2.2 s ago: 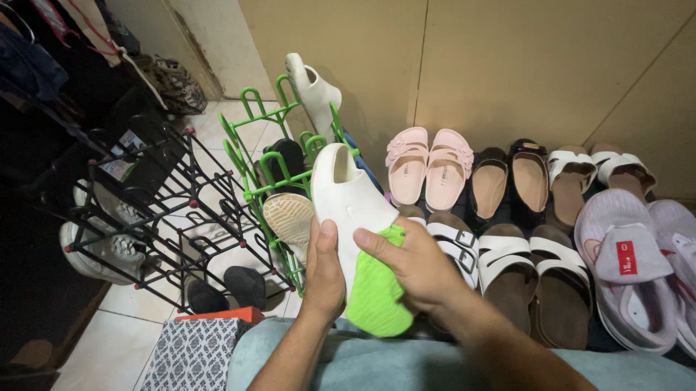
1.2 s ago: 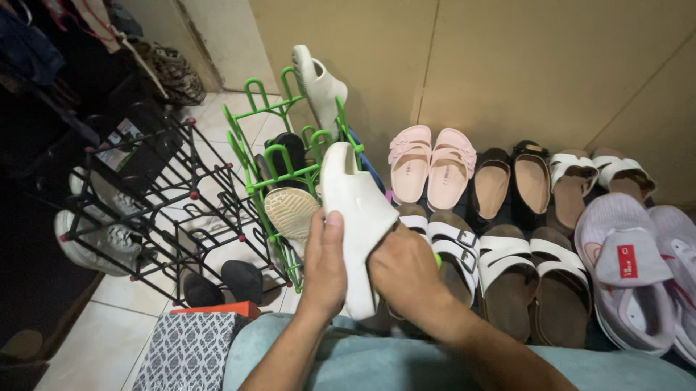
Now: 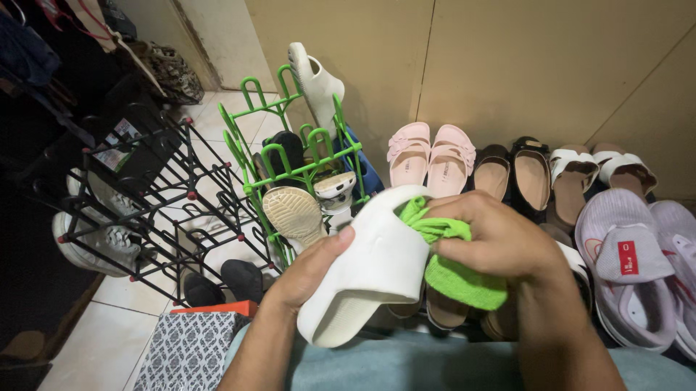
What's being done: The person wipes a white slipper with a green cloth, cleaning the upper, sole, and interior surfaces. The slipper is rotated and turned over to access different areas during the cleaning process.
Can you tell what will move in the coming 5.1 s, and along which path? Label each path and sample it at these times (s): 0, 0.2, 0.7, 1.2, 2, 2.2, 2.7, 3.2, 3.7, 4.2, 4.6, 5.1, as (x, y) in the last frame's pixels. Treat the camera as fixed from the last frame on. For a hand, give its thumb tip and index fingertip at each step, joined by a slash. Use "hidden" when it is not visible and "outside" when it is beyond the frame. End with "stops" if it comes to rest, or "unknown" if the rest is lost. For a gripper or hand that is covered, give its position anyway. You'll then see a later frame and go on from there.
white slide slipper: (368, 264) (358, 255) (335, 234) (360, 239) (347, 236) (350, 237) (357, 238) (354, 239) (350, 237) (352, 234) (343, 227) (313, 210)
green cloth: (455, 258) (438, 220) (399, 234) (401, 190) (351, 218) (364, 218) (367, 216) (360, 215) (356, 213) (346, 211) (342, 239) (335, 258)
left hand: (346, 231)/(377, 243) (323, 213)/(369, 211) (291, 198)/(348, 189) (317, 208)/(371, 206) (303, 212)/(354, 204) (326, 211)/(364, 204) (332, 204)/(362, 196) (328, 205)/(357, 196) (324, 202)/(354, 191) (331, 210)/(361, 197) (302, 208)/(350, 198) (285, 205)/(335, 212)
right hand: (446, 247)/(421, 235) (448, 229)/(423, 206) (397, 234)/(385, 209) (403, 228)/(386, 198) (359, 280)/(340, 259) (361, 284)/(339, 258) (402, 309)/(398, 283) (374, 383)/(360, 346) (374, 379)/(356, 331) (366, 256)/(334, 204) (362, 277)/(332, 252) (338, 295)/(322, 258)

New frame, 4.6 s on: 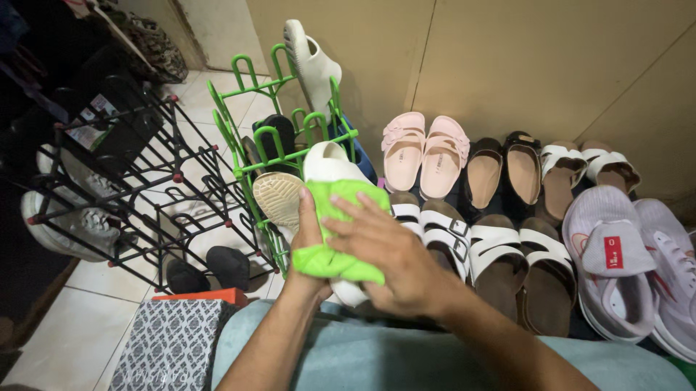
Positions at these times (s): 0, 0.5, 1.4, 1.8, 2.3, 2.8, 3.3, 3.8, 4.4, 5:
white slide slipper: (339, 217) (309, 199) (314, 205) (352, 220) (377, 241) (398, 251) (367, 241) (372, 214) (425, 152) (425, 142)
green cloth: (340, 230) (333, 249) (367, 247) (414, 218) (452, 172) (475, 169) (387, 205) (505, 192) (469, 220) (451, 210)
left hand: (298, 196)/(347, 188) (280, 192)/(332, 202) (263, 176)/(331, 164) (298, 188)/(364, 184) (332, 208)/(384, 209) (369, 226)/(399, 245) (345, 207)/(379, 218) (335, 178)/(384, 179) (417, 138)/(410, 143) (409, 164)/(392, 147)
right hand: (360, 270)/(331, 243) (335, 287)/(320, 249) (382, 271)/(375, 245) (424, 230)/(411, 204) (454, 182)/(449, 168) (460, 173)/(460, 161) (379, 259)/(372, 220) (492, 193)/(493, 182) (445, 187)/(445, 179) (440, 178)/(440, 172)

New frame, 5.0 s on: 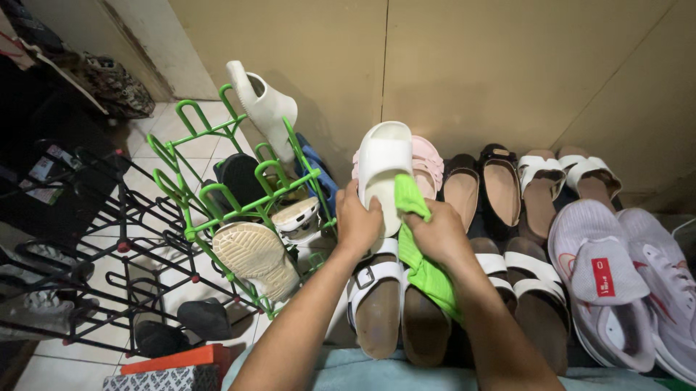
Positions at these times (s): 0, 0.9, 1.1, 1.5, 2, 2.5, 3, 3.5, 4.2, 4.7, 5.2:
white slide slipper: (385, 177) (368, 183) stops
green cloth: (422, 248) (395, 267) (377, 301) (325, 274) (334, 259) (320, 249) (322, 249) (343, 232) (361, 236) (363, 237) (371, 234)
left hand: (374, 198)/(354, 180) (363, 231)/(381, 214) (362, 280)/(368, 237) (256, 238)/(266, 233) (218, 235)/(234, 228) (199, 230)/(203, 229) (205, 230)/(203, 236) (228, 227)/(228, 228) (245, 237)/(248, 230) (238, 236)/(247, 231) (259, 245)/(257, 226)
right hand: (405, 214)/(406, 206) (406, 248)/(387, 235) (385, 287)/(364, 277) (395, 260)/(384, 252) (409, 221)/(413, 221) (413, 217)/(432, 205) (417, 210)/(424, 205) (450, 190)/(451, 186) (464, 187)/(467, 183) (469, 183)/(473, 179) (474, 188)/(478, 173)

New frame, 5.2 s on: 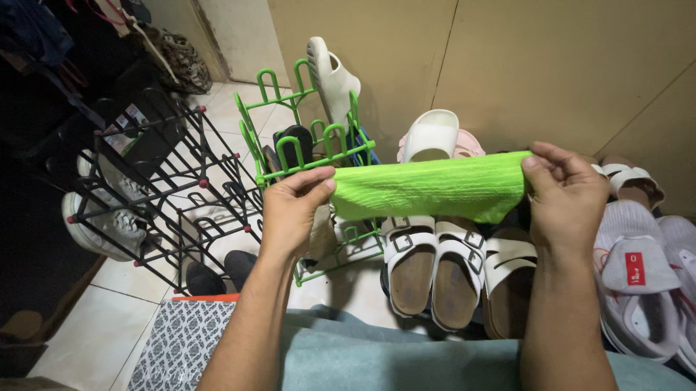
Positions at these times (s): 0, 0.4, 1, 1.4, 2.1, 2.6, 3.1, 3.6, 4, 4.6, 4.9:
white slide slipper: (334, 84) (334, 84) (334, 84) (334, 84) (334, 84) (334, 84) (344, 77) (346, 81) (341, 9) (403, 166) (411, 184)
green cloth: (430, 189) (417, 183) (414, 181) (414, 186) (418, 207) (402, 238) (421, 222) (414, 223) (422, 213) (444, 219) (452, 238)
left hand: (334, 184)/(332, 170) (321, 169)/(317, 160) (318, 171)/(317, 165) (314, 169)/(312, 157) (340, 168)/(341, 157) (390, 120)/(385, 99) (339, 62)/(302, 64) (326, 55)/(320, 62) outside (389, 92)/(357, 120) (384, 152)/(385, 122)
right hand: (529, 160)/(534, 148) (521, 149)/(525, 144) (513, 151)/(514, 143) (518, 157)/(519, 142) (505, 191)/(498, 185) (421, 218)/(403, 213) (450, 178)/(418, 176) (439, 185)/(411, 185) (453, 184)/(430, 180) (470, 181)/(443, 166) (474, 184)/(439, 179)

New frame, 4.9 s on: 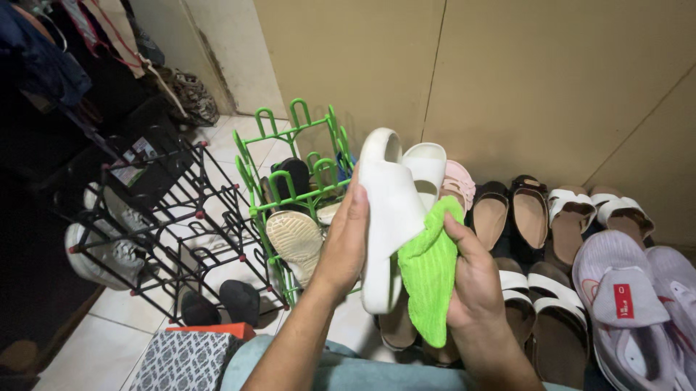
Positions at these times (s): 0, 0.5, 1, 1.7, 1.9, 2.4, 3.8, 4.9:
white slide slipper: (387, 217) (371, 230) (382, 248) (377, 243) (365, 232) (378, 242) (393, 266) (387, 261)
green cloth: (431, 269) (428, 289) (424, 234) (412, 243) (386, 243) (448, 259) (452, 236) (439, 230)
left hand: (361, 187)/(365, 159) (379, 235)/(375, 198) (397, 282)/(365, 213) (373, 247)/(359, 212) (356, 232)/(346, 204) (370, 244)/(360, 213) (403, 287)/(376, 224) (392, 262)/(376, 222)
right hand: (451, 216)/(418, 211) (436, 222)/(404, 221) (408, 242)/(414, 219) (396, 238)/(403, 227) (370, 268)/(381, 262) (451, 226)/(446, 216) (450, 204)/(453, 199) (429, 214)/(431, 203)

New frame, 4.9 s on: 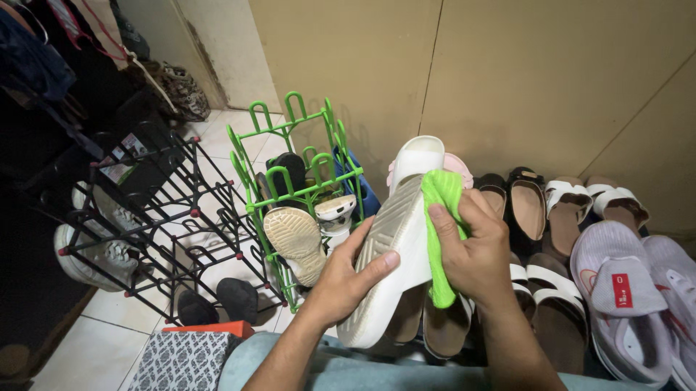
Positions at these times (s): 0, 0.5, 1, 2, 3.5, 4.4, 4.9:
white slide slipper: (389, 258) (380, 251) (373, 234) (359, 230) (346, 239) (383, 250) (381, 256)
green cloth: (442, 226) (409, 218) (381, 263) (373, 281) (363, 299) (459, 224) (418, 228)
left hand: (395, 259)/(376, 219) (376, 235)/(365, 216) (360, 226)/(370, 211) (341, 218)/(364, 218) (314, 216)/(363, 213) (359, 248)/(391, 234) (369, 248)/(383, 226)
right hand: (432, 209)/(433, 198) (400, 237)/(410, 235) (375, 290)/(377, 280) (365, 291)/(370, 284) (379, 341)/(369, 323) (469, 216)/(464, 198) (399, 240)/(404, 221)

